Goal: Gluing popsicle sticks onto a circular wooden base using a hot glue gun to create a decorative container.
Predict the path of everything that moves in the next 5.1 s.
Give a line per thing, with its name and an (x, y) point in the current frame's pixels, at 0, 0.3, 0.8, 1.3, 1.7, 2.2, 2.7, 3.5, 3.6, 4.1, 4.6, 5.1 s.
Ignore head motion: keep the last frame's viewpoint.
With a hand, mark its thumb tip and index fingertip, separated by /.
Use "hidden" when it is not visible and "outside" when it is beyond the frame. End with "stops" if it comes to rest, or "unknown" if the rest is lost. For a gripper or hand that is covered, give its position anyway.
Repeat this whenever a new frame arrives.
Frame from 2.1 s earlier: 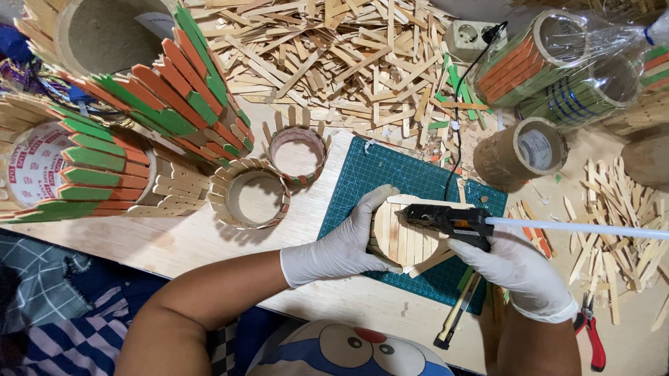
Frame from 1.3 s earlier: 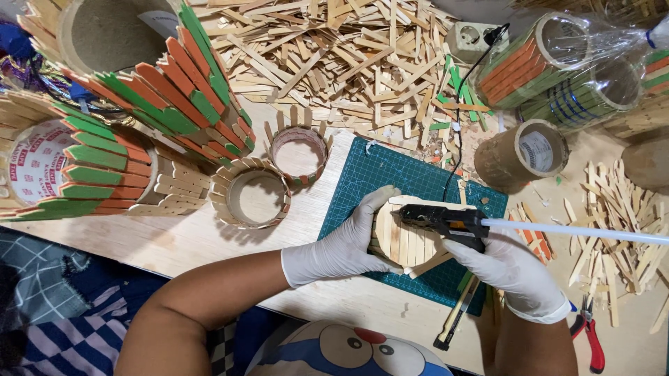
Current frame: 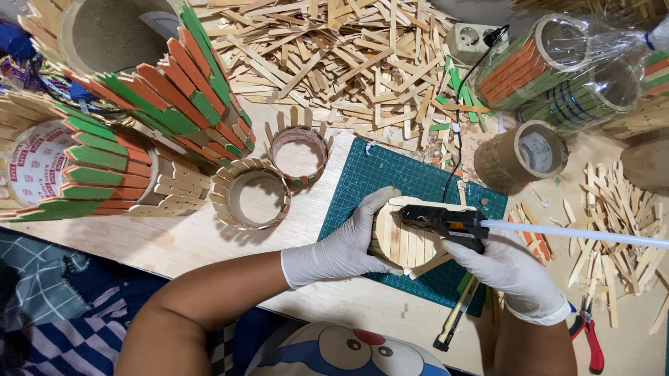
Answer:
black hot glue gun: (446, 220) (446, 221) (458, 229) (489, 238) (483, 237) (484, 236) (479, 234) (475, 233) (476, 233) (477, 232) (476, 234) (582, 170)
right hand: (444, 240)/(428, 219) (442, 240)/(425, 219) (464, 253)/(449, 231) (487, 263)/(487, 238) (484, 261)/(473, 234) (483, 260)/(469, 233) (479, 258)/(462, 232) (475, 257)/(463, 237) (474, 257)/(462, 237) (475, 258)/(460, 233) (475, 264)/(465, 247) (564, 199)/(583, 193)

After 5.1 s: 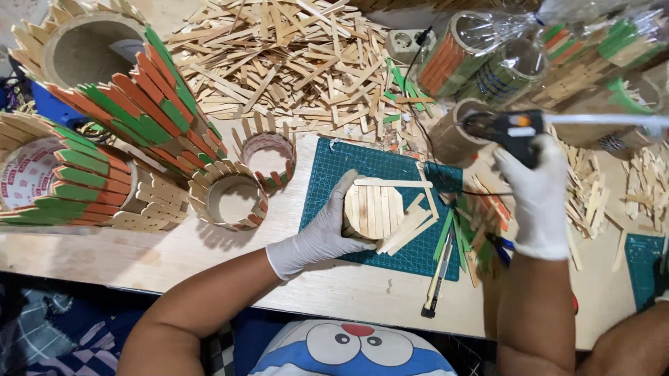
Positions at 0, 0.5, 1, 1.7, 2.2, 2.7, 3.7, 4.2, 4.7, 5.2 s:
black hot glue gun: (509, 128) (476, 117) stops
plain popsicle stick: (413, 236) (413, 236) (414, 246) (394, 199) (385, 191) (389, 191) (390, 190) (387, 191) (387, 194) (395, 195)
left hand: (373, 250)/(350, 174) (374, 248)/(349, 172) (375, 248)/(353, 173) (373, 250)/(355, 172) (375, 249)/(357, 172) (372, 245)/(356, 177) (370, 244)/(355, 173) (371, 247)/(363, 186) (370, 249)/(359, 177) (369, 249)/(370, 189)
right hand: (496, 151)/(509, 143) (455, 191)/(451, 199) (428, 234)/(431, 229) (419, 205)/(431, 201) (417, 191)/(417, 191) (428, 198)/(412, 189) (414, 205)/(406, 187) (414, 207)/(396, 186) (415, 202)/(392, 191) (422, 212)/(406, 190)

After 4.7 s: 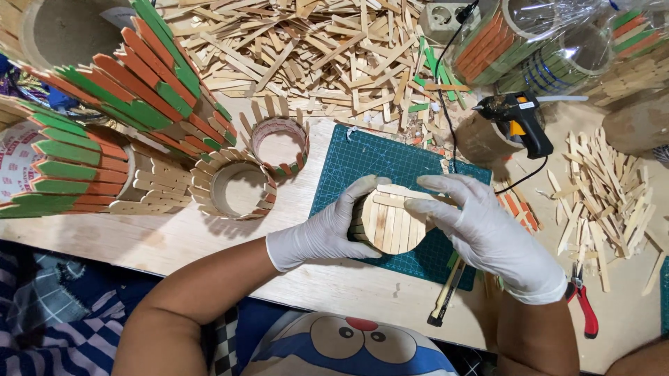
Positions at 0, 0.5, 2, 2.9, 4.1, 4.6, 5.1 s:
black hot glue gun: (516, 114) (516, 114) (516, 114) (514, 111) (502, 181) (494, 182) (499, 196)
round container with popsicle-stick base: (393, 221) (394, 222) (393, 222) (389, 234) (386, 214) stops
plain popsicle stick: (403, 203) (413, 205) (392, 202) (416, 220) (408, 197) (412, 194) (414, 196)
left hand: (378, 260)/(374, 182) (378, 260)/(385, 199) (378, 262)/(377, 179) (382, 271)/(385, 191) (374, 253)/(368, 173) (378, 251)/(372, 184) (378, 249)/(369, 192)
right hand: (435, 216)/(409, 201) (441, 227)/(426, 202) (419, 238)/(401, 208) (531, 150)/(538, 118) (484, 217)/(472, 178) (462, 211)/(470, 175) (444, 200)/(472, 192)

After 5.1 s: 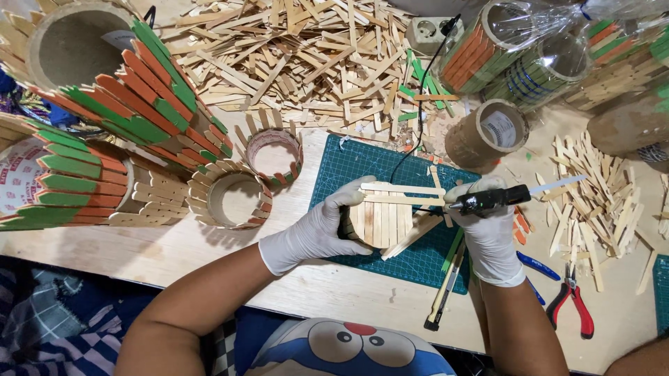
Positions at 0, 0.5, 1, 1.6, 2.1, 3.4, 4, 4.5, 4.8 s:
black hot glue gun: (488, 200) (488, 203) (484, 194) (490, 208) (492, 194) (483, 194) (500, 116) stops
left hand: (372, 254)/(361, 198) (373, 253)/(365, 198) (371, 254)/(360, 179) (370, 266)/(386, 198) (366, 263)/(388, 196) (368, 262)/(391, 199) (368, 255)/(352, 157) (370, 252)/(378, 197) (372, 253)/(383, 195)
right hand: (434, 205)/(461, 195) (437, 208)/(471, 201) (430, 202)/(456, 188) (450, 214)/(469, 196) (443, 206)/(468, 191) (440, 200)/(468, 191) (500, 138)/(518, 130) (431, 212)/(426, 200) (436, 210)/(432, 204)

